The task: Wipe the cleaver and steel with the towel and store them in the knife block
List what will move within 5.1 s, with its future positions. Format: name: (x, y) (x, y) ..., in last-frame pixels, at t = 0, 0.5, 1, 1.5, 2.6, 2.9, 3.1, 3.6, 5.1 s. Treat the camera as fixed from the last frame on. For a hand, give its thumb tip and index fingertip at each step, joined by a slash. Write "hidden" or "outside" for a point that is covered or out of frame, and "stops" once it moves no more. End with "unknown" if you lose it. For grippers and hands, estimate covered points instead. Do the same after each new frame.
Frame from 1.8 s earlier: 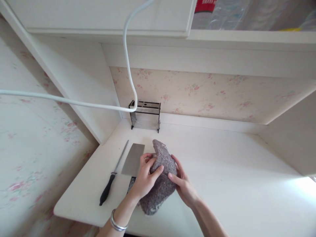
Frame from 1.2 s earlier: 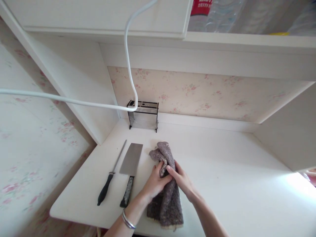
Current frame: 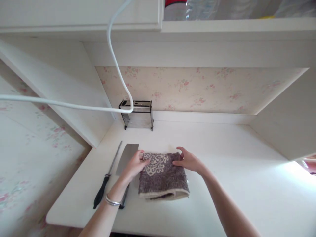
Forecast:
gray-brown patterned towel: (163, 175) (165, 176) (163, 177) (149, 168) (153, 173) stops
left hand: (150, 161)/(146, 152) (152, 172)/(151, 159) (158, 162)/(155, 154) (139, 158)/(138, 152) (93, 172)/(94, 172) (94, 172)/(94, 172) stops
right hand: (175, 162)/(176, 149) (159, 174)/(159, 163) (168, 164)/(170, 155) (142, 177)/(141, 163) (184, 170)/(186, 180) stops

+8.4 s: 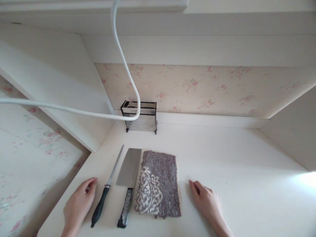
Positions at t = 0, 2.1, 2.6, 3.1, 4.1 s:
gray-brown patterned towel: (158, 184) (158, 184) (158, 184) (158, 184) (163, 176)
metal knife block with black frame: (140, 117) (165, 119) (183, 121) stops
right hand: (191, 183)/(192, 192) (186, 115)/(184, 111) (207, 116)/(203, 113) (202, 122)/(205, 116) (174, 191)/(160, 177)

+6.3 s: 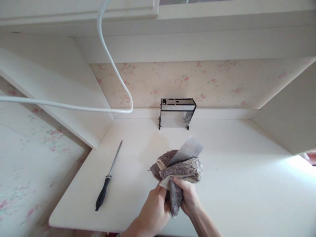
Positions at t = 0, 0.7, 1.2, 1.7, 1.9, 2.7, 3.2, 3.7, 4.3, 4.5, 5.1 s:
gray-brown patterned towel: (178, 172) (199, 161) (226, 153) (176, 172) (171, 170) (223, 144) (171, 172) (190, 170) (211, 137) (217, 151) (178, 163)
cleaver with dark handle: (184, 155) (174, 182) (159, 173) (166, 160) (171, 146) (156, 170) (168, 149) (171, 164) (171, 191) (157, 172) (167, 172)
left hand: (169, 200)/(176, 182) (166, 208)/(169, 196) (147, 198)/(150, 199) (150, 179)/(155, 199) (154, 179)/(160, 201) (137, 186)/(148, 199) (155, 177)/(158, 201) (154, 185)/(162, 205) (144, 196)/(151, 218) (145, 195)/(148, 201) (163, 200)/(167, 187)
right hand: (174, 179)/(173, 176) (195, 156)/(192, 155) (228, 149)/(220, 143) (177, 176)/(171, 174) (164, 174)/(166, 168) (224, 141)/(219, 137) (166, 180)/(165, 176) (185, 171)/(185, 162) (206, 138)/(206, 132) (216, 153)/(210, 150) (178, 158)/(177, 153)

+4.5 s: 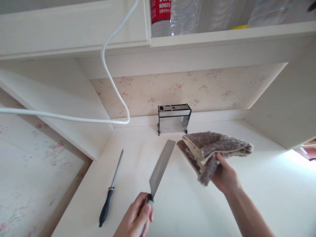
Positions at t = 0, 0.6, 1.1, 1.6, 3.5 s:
gray-brown patterned towel: (213, 151) (180, 166) (240, 150) (233, 173) hidden
cleaver with dark handle: (159, 175) (169, 176) (181, 178) (182, 170) (186, 172)
left hand: (149, 200)/(153, 208) (168, 206)/(171, 192) (181, 205)/(179, 201) (184, 191)/(180, 189) unknown
right hand: (213, 153)/(207, 150) (178, 161)/(178, 157) (235, 145)/(233, 140) (231, 169)/(230, 164) (158, 171)/(156, 170)

